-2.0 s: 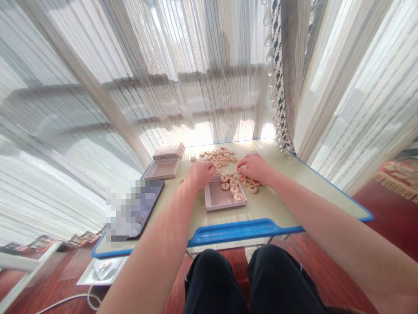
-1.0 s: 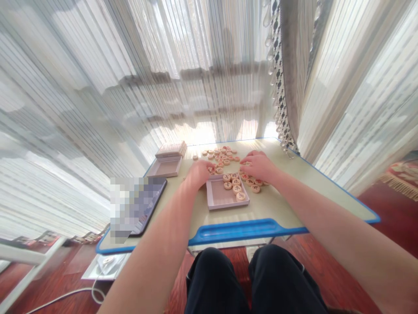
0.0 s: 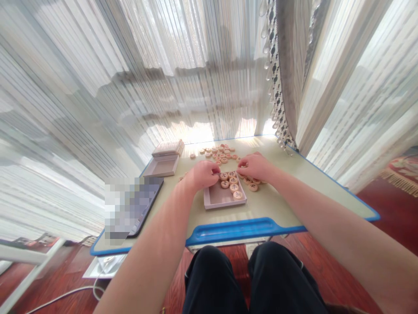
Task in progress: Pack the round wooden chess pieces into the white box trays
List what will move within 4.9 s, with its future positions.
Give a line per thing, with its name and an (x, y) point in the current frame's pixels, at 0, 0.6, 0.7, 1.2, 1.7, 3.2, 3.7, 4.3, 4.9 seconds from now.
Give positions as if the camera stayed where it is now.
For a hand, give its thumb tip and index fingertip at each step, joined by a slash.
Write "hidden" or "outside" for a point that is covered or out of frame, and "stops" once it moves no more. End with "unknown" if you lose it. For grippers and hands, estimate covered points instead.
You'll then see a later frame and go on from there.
round wooden chess piece: hidden hidden hidden hidden hidden (249, 178) (225, 183) stops
left hand: (214, 176)/(219, 177) (213, 173)/(217, 174) (214, 173)/(218, 175) (217, 174)/(220, 176) (217, 183)/(222, 175) (220, 184)/(222, 177) (214, 173)/(221, 174) (213, 169)/(222, 168) (214, 170)/(222, 170)
right hand: (238, 171)/(239, 170) (224, 181)/(221, 176) (224, 181)/(221, 177) (226, 183)/(223, 180) (243, 161)/(244, 166) (252, 182)/(255, 180) (230, 187)/(227, 181) (227, 189)/(223, 188) (227, 188)/(224, 189)

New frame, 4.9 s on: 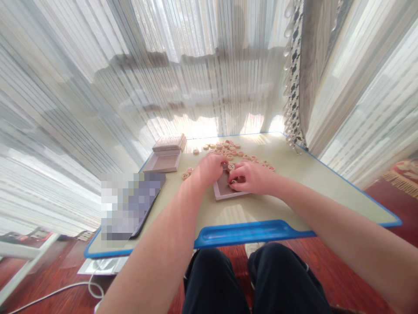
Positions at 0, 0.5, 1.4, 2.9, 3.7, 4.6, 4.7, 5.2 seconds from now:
round wooden chess piece: hidden hidden hidden (257, 176) (233, 177) (244, 172) (250, 169) (251, 169)
left hand: (220, 166)/(228, 166) (220, 166)/(227, 166) (220, 166)/(227, 166) (217, 165)/(219, 162) (224, 166)/(226, 164) (233, 181)/(230, 164) (234, 182)/(230, 163) (234, 185)/(230, 164)
right hand: (235, 185)/(231, 186) (239, 184)/(235, 186) (237, 177)/(234, 179) (260, 181)/(259, 178) (238, 181)/(234, 176) (243, 177)/(240, 175) (247, 177)/(241, 175) (241, 189)/(241, 193)

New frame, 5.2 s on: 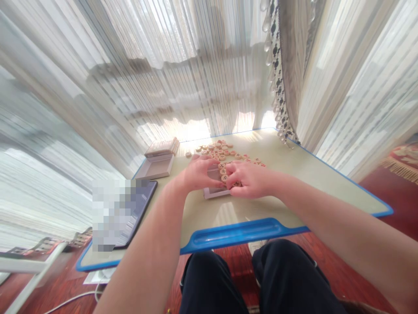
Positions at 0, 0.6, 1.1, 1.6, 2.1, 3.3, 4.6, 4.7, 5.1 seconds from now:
left hand: (224, 186)/(221, 165) (217, 182)/(218, 162) (218, 180)/(220, 162) (221, 180)/(220, 162) (222, 181)/(221, 168) (210, 171)/(214, 161) (201, 164)/(209, 163) (203, 166)/(209, 164) (204, 166)/(212, 164)
right hand: (231, 190)/(231, 194) (238, 171)/(235, 175) (239, 174)/(233, 178) (237, 176)/(234, 178) (238, 183)/(233, 185) (246, 165)/(244, 165) (242, 161)/(240, 158) (242, 162)/(240, 156) (238, 157)/(237, 156)

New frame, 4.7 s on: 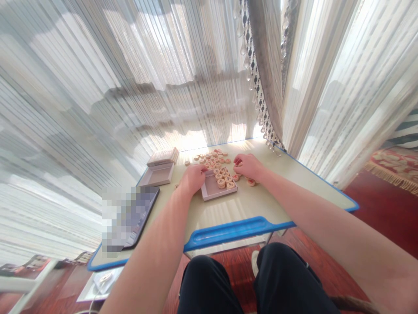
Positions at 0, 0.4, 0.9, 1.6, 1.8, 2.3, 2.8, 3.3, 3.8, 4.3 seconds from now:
round wooden chess piece: (238, 164) (237, 161) (216, 188) (220, 190) (222, 190) (226, 188) stops
right hand: (237, 169)/(234, 164) (232, 164)/(231, 164) (216, 190)/(214, 190) (222, 187)/(218, 193) (224, 188)/(218, 194) (229, 186)/(226, 194) (238, 164)/(234, 169) (248, 167)/(245, 165) (251, 166)/(248, 166) (252, 176)/(266, 180)

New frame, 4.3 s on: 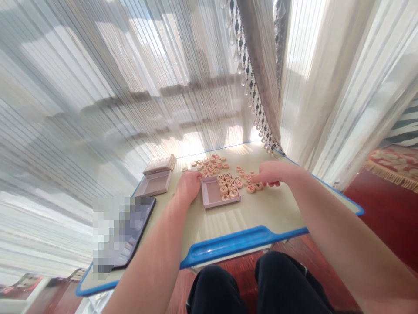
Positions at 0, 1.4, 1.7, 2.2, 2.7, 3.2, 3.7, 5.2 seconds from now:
round wooden chess piece: (259, 185) (264, 183) (265, 184) (231, 193) (225, 193) stops
left hand: (197, 177)/(204, 176) (207, 179)/(210, 180) (204, 179)/(209, 181) (205, 180)/(209, 181) (218, 187)/(217, 173) (225, 199)/(223, 179) (223, 201)/(222, 179) (222, 193)/(220, 178)
right hand: (252, 182)/(267, 186) (265, 185)/(266, 182) (267, 185)/(268, 182) (236, 197)/(232, 192) (228, 198)/(226, 193) (230, 199)/(228, 197) (237, 185)/(233, 189) (230, 188)/(225, 190)

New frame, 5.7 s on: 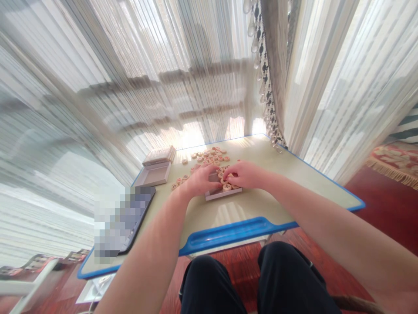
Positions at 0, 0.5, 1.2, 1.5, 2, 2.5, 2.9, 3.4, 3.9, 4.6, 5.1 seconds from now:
left hand: (221, 185)/(219, 170) (208, 178)/(215, 167) (200, 170)/(205, 169) (189, 167)/(195, 162) (186, 168)/(193, 161) (186, 165)/(191, 159) (184, 178)/(188, 174) (192, 169)/(189, 176) (193, 169)/(199, 169) (184, 171)/(193, 167) (191, 172)/(200, 171)
right hand: (230, 179)/(224, 181) (233, 170)/(229, 172) (242, 164)/(241, 163) (242, 164)/(240, 163) (219, 156)/(214, 156) (211, 153)/(211, 156) (210, 164)/(209, 165) (214, 157)/(209, 158) (210, 158)/(206, 160) (210, 162)/(204, 165) (211, 157)/(208, 158)

